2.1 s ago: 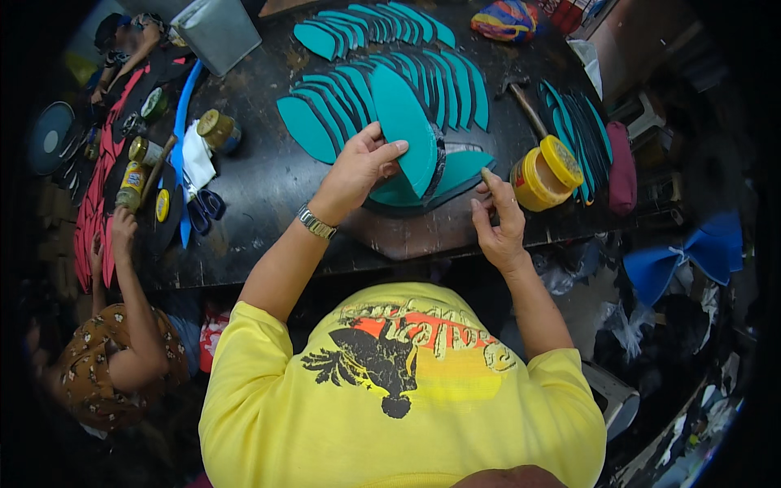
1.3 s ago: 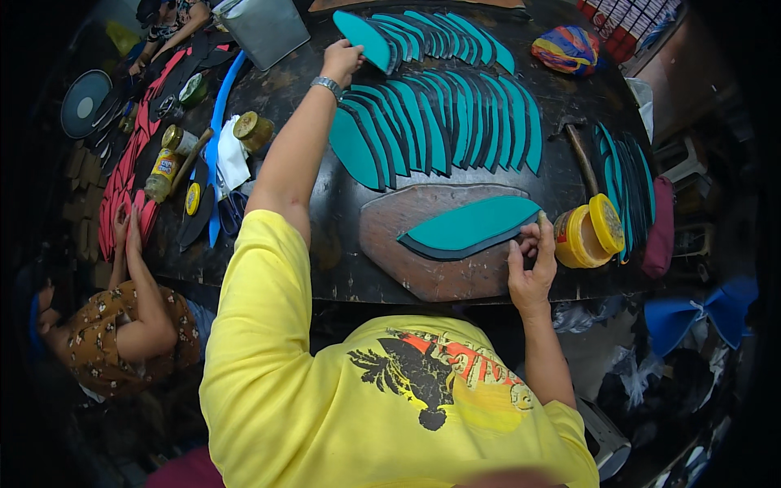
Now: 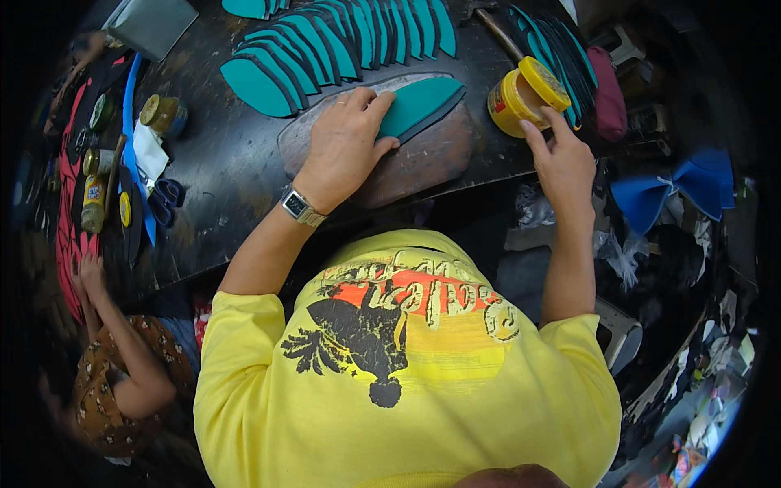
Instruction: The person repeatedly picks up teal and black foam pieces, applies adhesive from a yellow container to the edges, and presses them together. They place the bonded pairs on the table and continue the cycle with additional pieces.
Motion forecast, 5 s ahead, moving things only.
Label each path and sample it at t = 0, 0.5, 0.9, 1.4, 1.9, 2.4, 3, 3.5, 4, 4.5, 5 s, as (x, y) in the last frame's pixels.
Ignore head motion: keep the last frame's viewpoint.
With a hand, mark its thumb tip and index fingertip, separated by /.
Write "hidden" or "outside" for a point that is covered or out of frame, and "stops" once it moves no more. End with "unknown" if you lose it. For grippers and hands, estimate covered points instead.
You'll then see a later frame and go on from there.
teal and black foam piece: (409, 110) (405, 113) (408, 141) (393, 118) (407, 122) (405, 118) (393, 120) (400, 122) (390, 121) (392, 118) (271, 13)
left hand: (395, 144)/(391, 94) (414, 118)/(423, 98) (430, 147)/(444, 145) (420, 129)/(429, 127) (424, 133)/(435, 127) (426, 129)/(437, 122) (420, 129)/(436, 124) (423, 132)/(436, 129) (416, 126)/(433, 123) (418, 129)/(429, 121) (292, 28)/(301, 23)
right hand: (524, 125)/(545, 114) (516, 164)/(499, 129) (468, 168)/(450, 118) (446, 207)/(420, 193) (533, 135)/(539, 109) (532, 159)/(527, 129) (460, 176)/(443, 131) (473, 185)/(447, 153) (448, 184)/(430, 150) (456, 194)/(427, 169) (441, 137)/(460, 81)

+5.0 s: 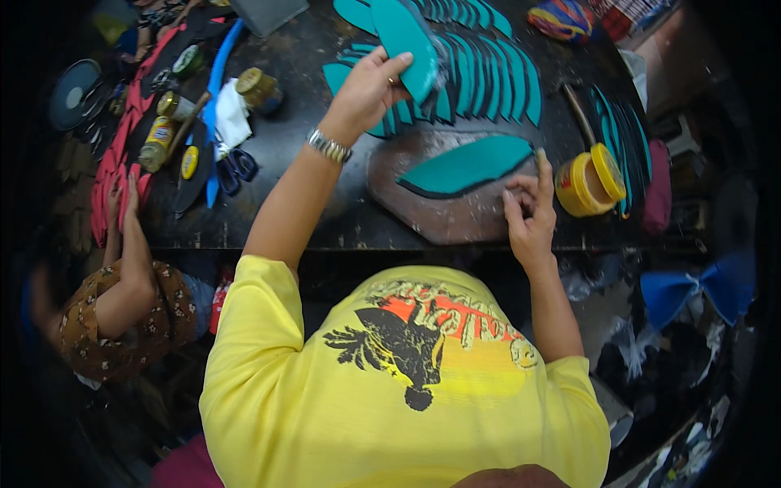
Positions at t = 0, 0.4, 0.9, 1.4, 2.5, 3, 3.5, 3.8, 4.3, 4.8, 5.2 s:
teal and black foam piece: (408, 43) (365, 7) (348, 11) (365, 12) hidden hidden hidden hidden hidden hidden hidden
teal and black foam piece: (465, 166) (465, 166) (465, 166) (483, 159) (506, 175) (507, 187) (494, 161) (507, 183) (502, 169) (508, 180) (475, 133)
left hand: (408, 57)/(416, 54) (362, 13)/(363, 12) (347, 23)/(330, 23) (471, 173)/(476, 128) (503, 194)/(510, 186) (499, 197)/(513, 193) (490, 171)/(501, 168) (495, 191)/(513, 188) (495, 179)/(507, 181) (495, 186)/(509, 186) (457, 142)/(475, 139)
right hand: (509, 197)/(539, 152) (506, 203)/(538, 166) (506, 207)/(537, 173) (519, 204)/(530, 174) (558, 244)/(552, 210) (521, 235)/(527, 186) (509, 261)/(489, 239) (524, 229)/(528, 186) (503, 242)/(484, 216) (508, 245)/(499, 211) (515, 205)/(539, 158)

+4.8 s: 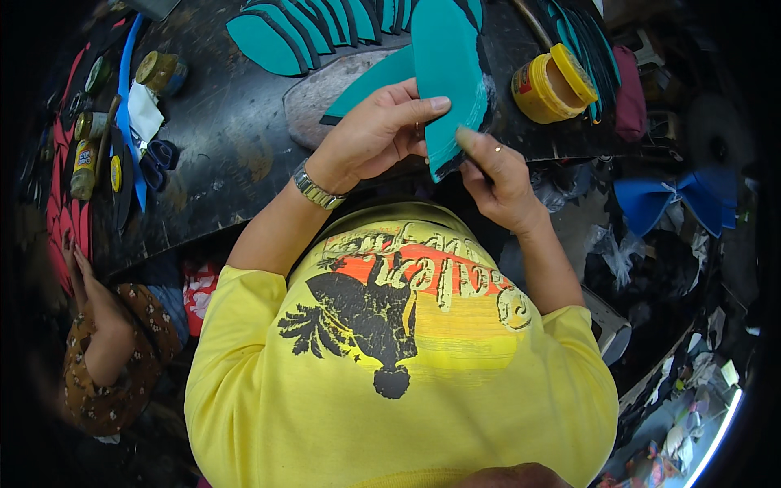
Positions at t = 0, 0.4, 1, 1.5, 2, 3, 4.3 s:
teal and black foam piece: (450, 81) (395, 31) outside outside outside hidden hidden
teal and black foam piece: (372, 81) (372, 81) (372, 81) (372, 81) (412, 68) (456, 84) (453, 83)
left hand: (439, 98)/(457, 97) (383, 57)/(405, 50) outside outside (393, 117)/(389, 55) (458, 131)/(469, 110) (442, 120)/(461, 105)
right hand: (469, 166)/(450, 127) (469, 120)/(489, 62) (462, 112)/(495, 65) (459, 113)/(489, 66) (531, 111)/(550, 87) (531, 153)/(521, 116) (485, 127)/(489, 76)

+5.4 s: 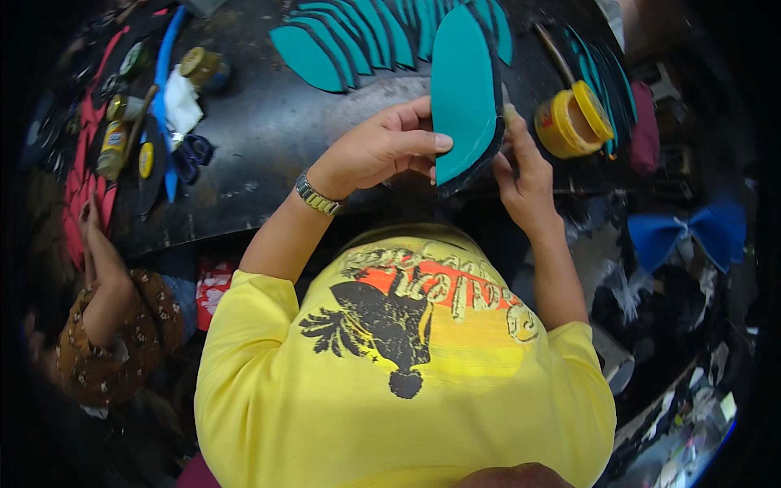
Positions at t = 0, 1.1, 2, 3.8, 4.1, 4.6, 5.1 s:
teal and black foam piece: (466, 98) outside stops
stack of teal and black foam pieces: (596, 73) (596, 73) (596, 73) (594, 68) (608, 59) (412, 160) (473, 116)
teal and black foam piece: hidden hidden hidden hidden hidden (392, 149) (426, 122)
left hand: (442, 130)/(461, 111) outside (417, 161)/(424, 141) (418, 163)/(424, 151) (419, 158)/(425, 145) (379, 114)/(408, 97) (412, 137)/(416, 96)
right hand: (499, 154)/(508, 109) (480, 142)/(504, 101) (621, 87)/(650, 70) (583, 77)/(577, 32) (610, 58)/(613, 17) (452, 149)/(416, 132) (558, 153)/(574, 128)

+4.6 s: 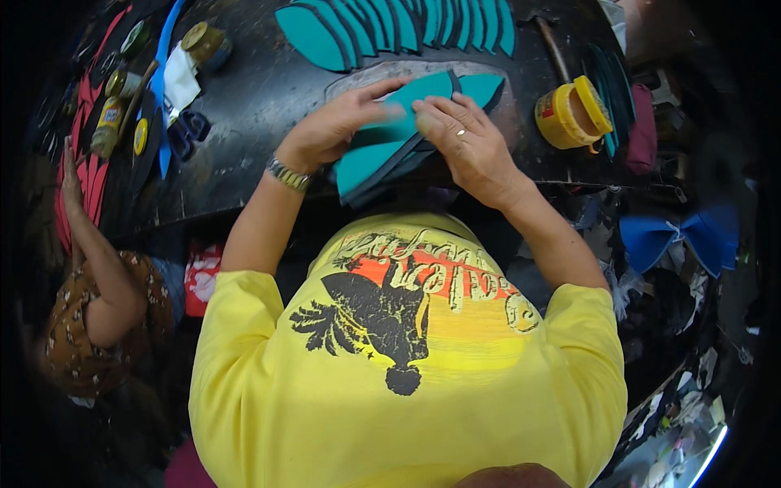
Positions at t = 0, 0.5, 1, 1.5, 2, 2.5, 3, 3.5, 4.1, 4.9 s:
stack of teal and black foam pieces: (415, 137) (473, 99) (424, 91) stops
teal and black foam piece: (393, 128) (427, 105) (440, 118) (466, 157) (468, 160) (457, 155) (464, 142) (470, 157) (469, 163) (465, 154)
left hand: (382, 92)/(411, 80) (412, 119)/(418, 79) (438, 96)/(447, 80) (480, 142)/(491, 105) (471, 143)/(490, 104) (462, 129)/(475, 99) (474, 125)/(484, 107) (488, 139)/(498, 97) (484, 142)/(503, 107) (480, 127)/(490, 95)
right hand: (453, 132)/(419, 110) (557, 143)/(574, 120) (566, 143)/(584, 128) (551, 164)/(543, 120) (511, 149)/(522, 93) (500, 176)/(485, 155) (568, 150)/(584, 127) (558, 168)/(549, 132) (526, 133)/(516, 95) (526, 168)/(516, 145)

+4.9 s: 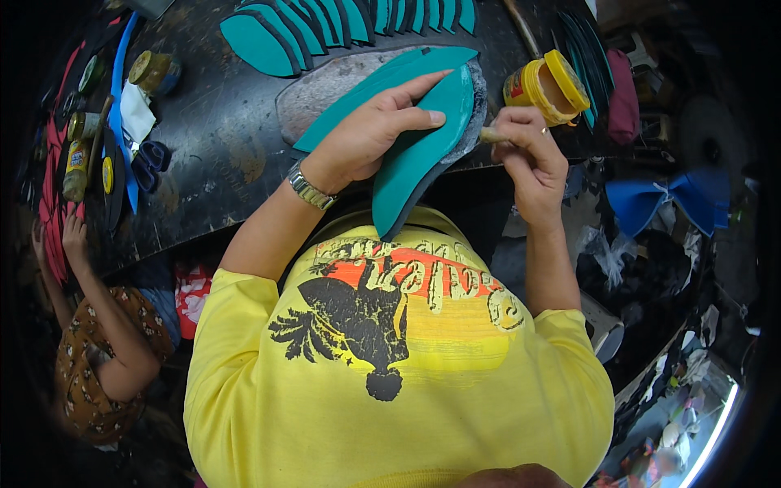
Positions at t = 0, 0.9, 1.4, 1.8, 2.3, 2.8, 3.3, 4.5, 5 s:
teal and black foam piece: (431, 146) (424, 146) (430, 149) (421, 152) (433, 154) (437, 153) (426, 151) (421, 138) (245, 64)
left hand: (443, 116)/(453, 79) (434, 117)/(445, 77) (439, 129)/(458, 81) (430, 124)/(449, 82) (445, 130)/(460, 108) (448, 129)/(466, 95) (437, 117)/(455, 86) (407, 148)/(413, 102) (226, 56)/(228, 49)
right hand: (499, 153)/(484, 131) (485, 160)/(463, 145) (502, 109)/(485, 61) (493, 125)/(477, 89) (539, 119)/(558, 100) (526, 158)/(520, 117) (465, 156)/(468, 91) (463, 108)/(514, 58) (448, 115)/(488, 70)

